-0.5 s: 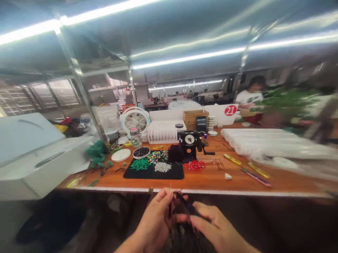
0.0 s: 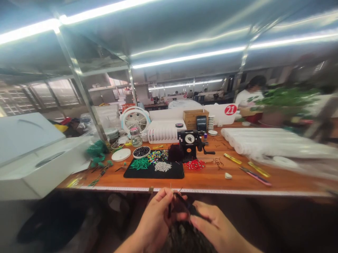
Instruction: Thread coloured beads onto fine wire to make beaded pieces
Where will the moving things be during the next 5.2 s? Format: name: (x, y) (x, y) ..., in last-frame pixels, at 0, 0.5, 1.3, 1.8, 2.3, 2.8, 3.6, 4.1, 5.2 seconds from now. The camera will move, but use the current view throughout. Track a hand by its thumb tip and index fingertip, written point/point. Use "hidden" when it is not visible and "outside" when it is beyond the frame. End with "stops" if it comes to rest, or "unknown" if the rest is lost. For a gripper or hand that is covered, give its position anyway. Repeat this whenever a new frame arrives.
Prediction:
blue-handled pliers: (190, 207) (193, 213) (193, 208) (194, 210) (200, 199) (288, 173) (284, 171) stops
pink-handled tool: (256, 176) (256, 176) (256, 176) (256, 176) (256, 176) (256, 176) (236, 161) (215, 173) hidden
black-handled needle tool: (170, 204) (168, 206) (171, 205) (168, 206) (171, 201) (179, 192) (190, 181) (200, 177) (211, 166)
left hand: (174, 191)/(175, 196) (172, 192)/(173, 193) (175, 193)/(177, 197) (174, 194)/(172, 202) (176, 190)/(176, 197) (184, 184)/(187, 188) (197, 172)/(193, 176) (209, 166)/(204, 173) (219, 157)/(216, 160)
right hand: (190, 215)/(183, 224) (194, 220)/(194, 236) (193, 215)/(189, 225) (195, 215)/(197, 232) (201, 206)/(202, 223) (287, 174)/(293, 179) (238, 167)/(234, 173) (217, 169)/(214, 186) (233, 160)/(230, 166)

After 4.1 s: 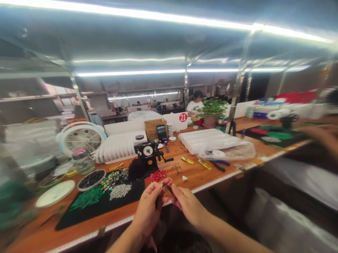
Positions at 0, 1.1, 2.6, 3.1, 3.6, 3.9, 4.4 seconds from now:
pink-handled tool: (170, 190) hidden (197, 180) stops
black-handled needle tool: (157, 200) (170, 181) hidden hidden hidden hidden hidden
left hand: (165, 184)/(161, 193) (176, 169)/(173, 174) (143, 239)/(139, 248) (146, 230)/(143, 239) (146, 227)/(144, 238) stops
right hand: (173, 184)/(174, 204) (188, 167)/(188, 174) (148, 226)/(146, 233) (152, 222)/(146, 236) (152, 220)/(147, 234) (153, 221)/(148, 234) (152, 220)/(147, 229)

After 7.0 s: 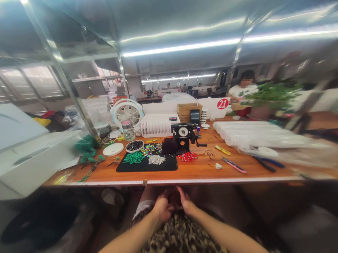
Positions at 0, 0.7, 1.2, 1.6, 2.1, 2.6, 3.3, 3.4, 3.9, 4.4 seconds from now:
yellow thread snips: hidden (203, 200) (241, 156) (250, 162) stops
black-handled needle tool: hidden hidden (185, 190) (180, 188) (178, 188) (167, 173) (168, 162) stops
fine wire with green beads: hidden hidden hidden hidden (184, 192) (194, 180) (181, 186) (177, 190) (189, 184) (180, 180)
left hand: (173, 186)/(172, 192) (181, 200)/(176, 207) (186, 193)/(183, 202) (185, 188)/(180, 199) (181, 189)/(178, 198) (173, 172)/(173, 176) (181, 186)/(181, 187) (176, 184)/(176, 188) (168, 188)/(168, 179) (176, 185)/(176, 189)
right hand: (179, 186)/(173, 189) (197, 200)/(199, 206) (238, 155)/(237, 154) (190, 195)/(187, 202) (187, 195)/(191, 205) (198, 179)/(198, 185) (183, 187)/(186, 195) (179, 197)/(183, 202) (191, 183)/(182, 176) (186, 183)/(189, 189)

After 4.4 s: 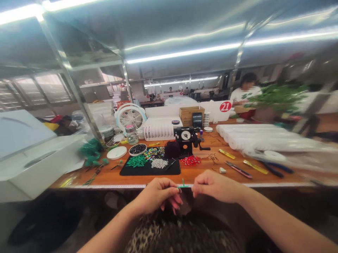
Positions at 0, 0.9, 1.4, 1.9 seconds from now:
fine wire with green beads: (183, 185) (188, 185) (193, 178) (190, 179)
left hand: (179, 190)/(179, 194) (182, 200)/(178, 200) (182, 202)/(178, 202) (185, 210)/(184, 211)
right hand: (189, 187)/(192, 194) (186, 171)/(196, 182) (193, 166)/(197, 173) (189, 167)/(198, 178)

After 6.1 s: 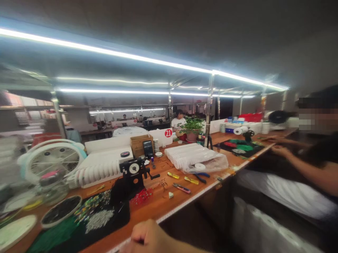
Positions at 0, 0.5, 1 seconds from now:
right hand: (122, 252)/outside (129, 240)/outside (148, 209)/(157, 226)

